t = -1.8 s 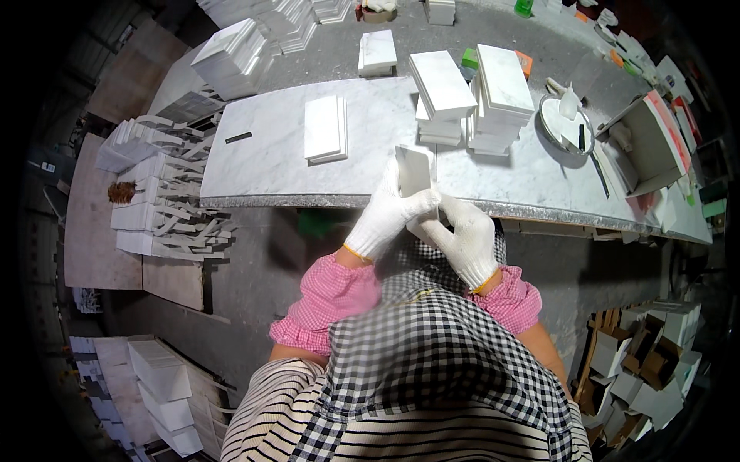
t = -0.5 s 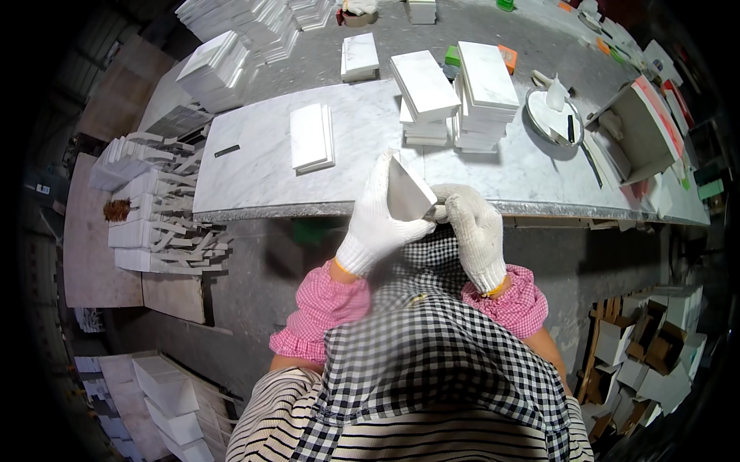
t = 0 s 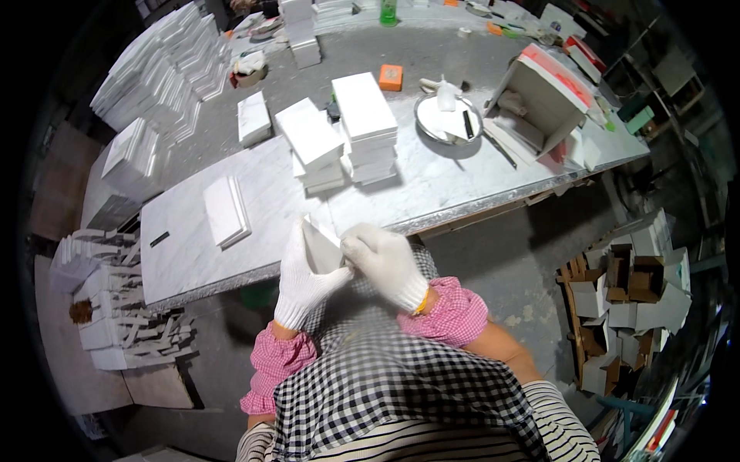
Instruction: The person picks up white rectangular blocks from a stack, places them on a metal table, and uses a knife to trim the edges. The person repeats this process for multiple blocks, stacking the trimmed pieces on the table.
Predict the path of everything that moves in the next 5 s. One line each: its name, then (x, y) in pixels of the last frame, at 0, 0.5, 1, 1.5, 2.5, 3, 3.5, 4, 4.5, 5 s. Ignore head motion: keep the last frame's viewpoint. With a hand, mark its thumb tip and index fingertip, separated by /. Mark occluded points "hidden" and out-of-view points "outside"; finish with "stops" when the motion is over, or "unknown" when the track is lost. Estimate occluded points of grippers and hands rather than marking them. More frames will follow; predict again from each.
white marble tile: (323, 248) (346, 239) (349, 233) (356, 253) (422, 219) (422, 211) (423, 238) (421, 226) (420, 204) (419, 205)
snap-off knife blade: (356, 240) (373, 230) (422, 170) (453, 134) (473, 163) (475, 165) (469, 161) (467, 160) (474, 167) (472, 163)
left hand: (350, 267)/(308, 215) (371, 263)/(329, 208) (370, 259)/(323, 200) (373, 259)/(344, 212) (440, 235)/(421, 204) (443, 228)/(434, 199) (448, 236)/(409, 198) (433, 202)/(421, 190) (426, 175)/(423, 180) (423, 177)/(422, 180)
right hand: (347, 239)/(344, 247) (387, 220)/(381, 217) (453, 143)/(443, 153) (454, 135)/(453, 142) (469, 171)/(465, 183) (475, 195)/(480, 207) (476, 166)/(480, 151) (478, 158)/(478, 156) (492, 167)/(491, 168) (489, 164)/(487, 165)

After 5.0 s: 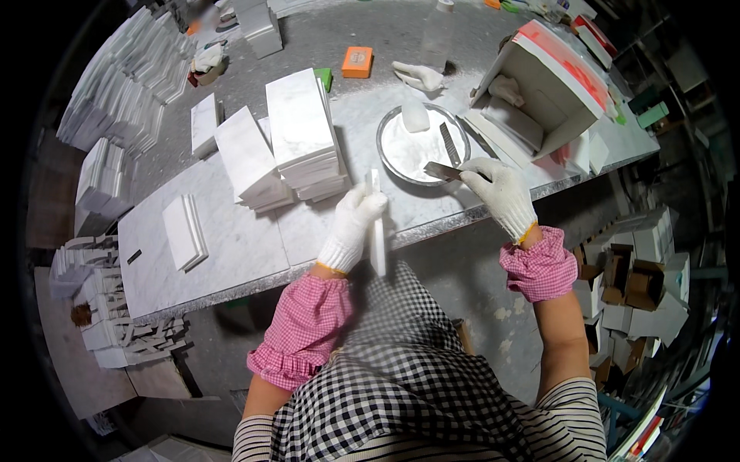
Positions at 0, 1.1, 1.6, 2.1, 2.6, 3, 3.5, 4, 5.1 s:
white marble tile: (378, 225) (378, 225) (389, 206) (404, 201) (409, 202) (403, 205) (405, 242) (437, 293) (446, 292)
snap-off knife blade: (445, 172) (439, 181) (431, 164) (442, 157) (440, 159) (422, 161) (419, 202) (456, 253) (479, 260)
left hand: (381, 195)/(385, 192) (382, 193)/(383, 194) (401, 173)/(395, 164) (417, 176)/(385, 159) (424, 168)/(389, 164) (413, 171)/(392, 165) (427, 212)/(420, 197) (465, 269)/(458, 271) (472, 286)/(457, 254)
right hand: (466, 176)/(466, 173) (463, 184)/(461, 181) (449, 168)/(449, 169) (462, 167)/(453, 172) (457, 163)/(451, 162) (445, 169)/(439, 173) (436, 215)/(436, 208) (478, 269)/(478, 255) (491, 283)/(494, 269)

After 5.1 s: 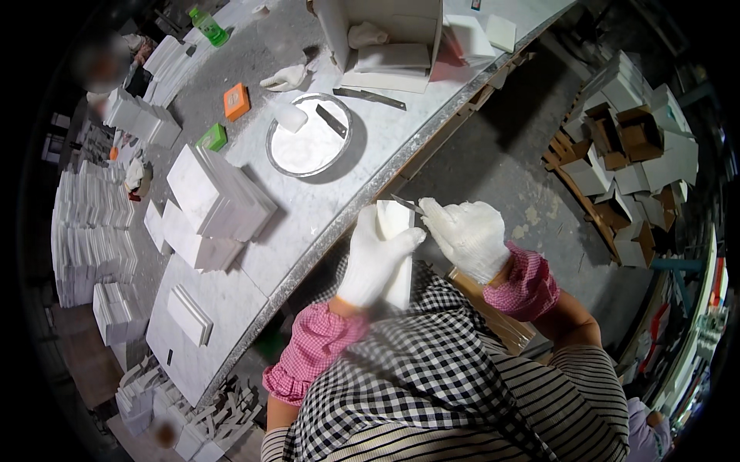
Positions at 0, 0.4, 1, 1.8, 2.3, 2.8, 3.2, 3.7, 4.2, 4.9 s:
white marble tile: (398, 252) (402, 251) (393, 248) (375, 234) (350, 229) (313, 206) (315, 196) (329, 189) (323, 189) (288, 167)
snap-off knife blade: (409, 206) (432, 193) (406, 211) (405, 181) (385, 163) (330, 135) (327, 141) (329, 139) (317, 140) (299, 125)
left hand: (416, 234)/(395, 210) (425, 244)/(402, 209) (413, 242)/(392, 208) (398, 243)/(353, 191) (362, 222)/(330, 189) (307, 180)/(294, 173) (304, 167)/(295, 162) (320, 165)/(305, 165) (320, 166)/(303, 168) (298, 142)/(263, 155)
right hand: (435, 222)/(428, 206) (448, 207)/(447, 198) (430, 220)/(424, 207) (420, 189)/(415, 209) (394, 182)/(388, 180) (347, 138)/(347, 133) (344, 136)/(344, 139) (343, 134)/(344, 144) (329, 133)/(331, 143) (312, 117)/(313, 128)

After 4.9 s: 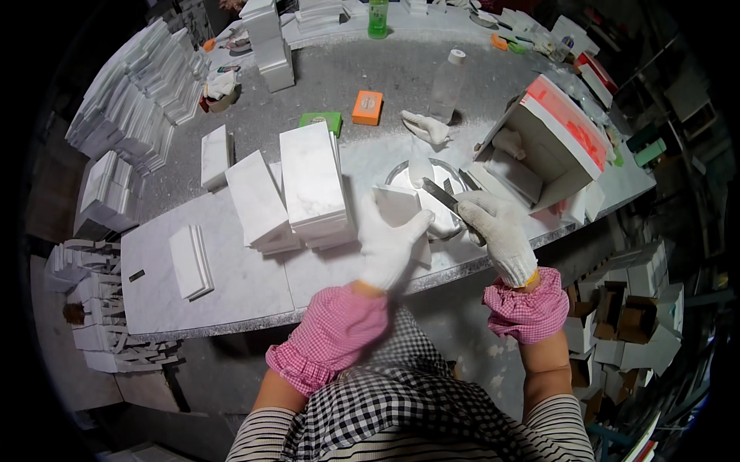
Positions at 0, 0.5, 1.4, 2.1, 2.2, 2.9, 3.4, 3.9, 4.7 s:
snap-off knife blade: (445, 199) (440, 199) (438, 196) (437, 195) (434, 198) (418, 183) (428, 192) (439, 208) (439, 212)
left hand: (434, 211)/(381, 187) (429, 206)/(383, 189) (429, 207)/(378, 187) (430, 207)/(380, 188) (430, 207)/(381, 188) (436, 207)/(387, 186) (422, 213)/(373, 167) (418, 212)/(384, 176) (388, 195)/(380, 180)
right hand: (464, 204)/(452, 208) (458, 206)/(449, 209) (457, 205)/(450, 205) (458, 208)/(452, 201) (457, 209)/(453, 200) (441, 178)/(443, 183) (442, 210)/(437, 216) (458, 218)/(454, 213) (451, 220)/(448, 219)

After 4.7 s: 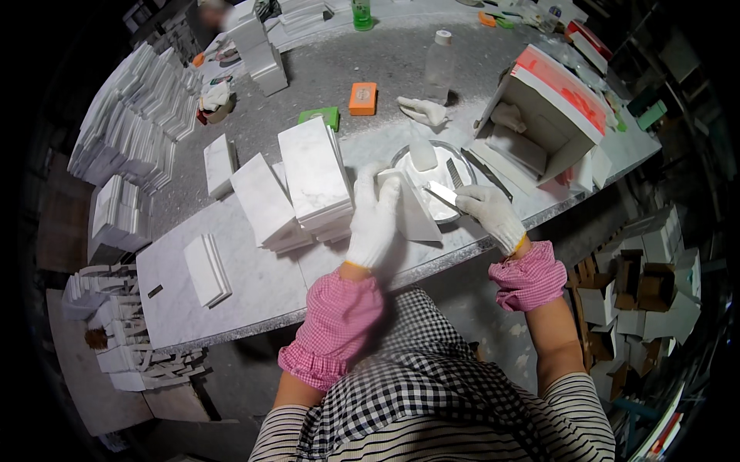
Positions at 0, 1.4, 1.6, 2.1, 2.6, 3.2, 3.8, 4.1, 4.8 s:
white marble tile: (412, 208) (424, 216) stops
snap-off knife blade: (445, 193) (427, 180) (427, 181) (428, 179) (441, 191) (444, 182) (439, 176) (439, 174) (445, 202)
left hand: (392, 181)/(383, 167) (397, 178)/(397, 176) (396, 178)/(397, 177) (398, 177)/(398, 177) stops
right hand: (458, 200)/(456, 199) (442, 192)/(435, 188) (443, 192)/(437, 187) (445, 190)/(440, 183) (456, 194)/(454, 195) (462, 188)/(454, 191) (458, 179)/(450, 181) (460, 179)/(453, 182) (444, 163)/(451, 157)

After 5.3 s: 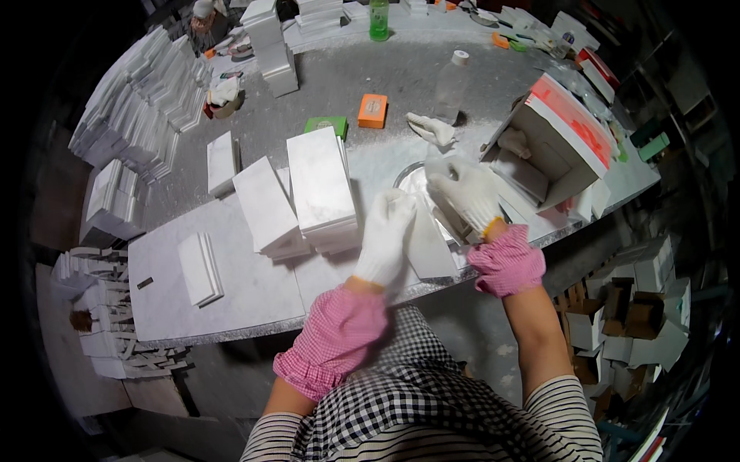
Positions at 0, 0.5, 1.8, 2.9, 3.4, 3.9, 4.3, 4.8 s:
small translucent glue bottle: (436, 167) (466, 202) (463, 206) (463, 207) (464, 206) (468, 188) (431, 170) (431, 170)
left hand: (410, 200)/(407, 197) (412, 200)/(409, 195) (413, 200)/(409, 195) (413, 200)/(408, 194) (414, 201)/(400, 184) (413, 201)/(400, 184) stops
right hand: (439, 172)/(445, 172) (474, 212)/(473, 201) (469, 209)/(469, 202) (469, 210)/(470, 202) (470, 211)/(471, 203) (475, 196)/(475, 186) (432, 175)/(440, 167) (451, 225)/(462, 221)

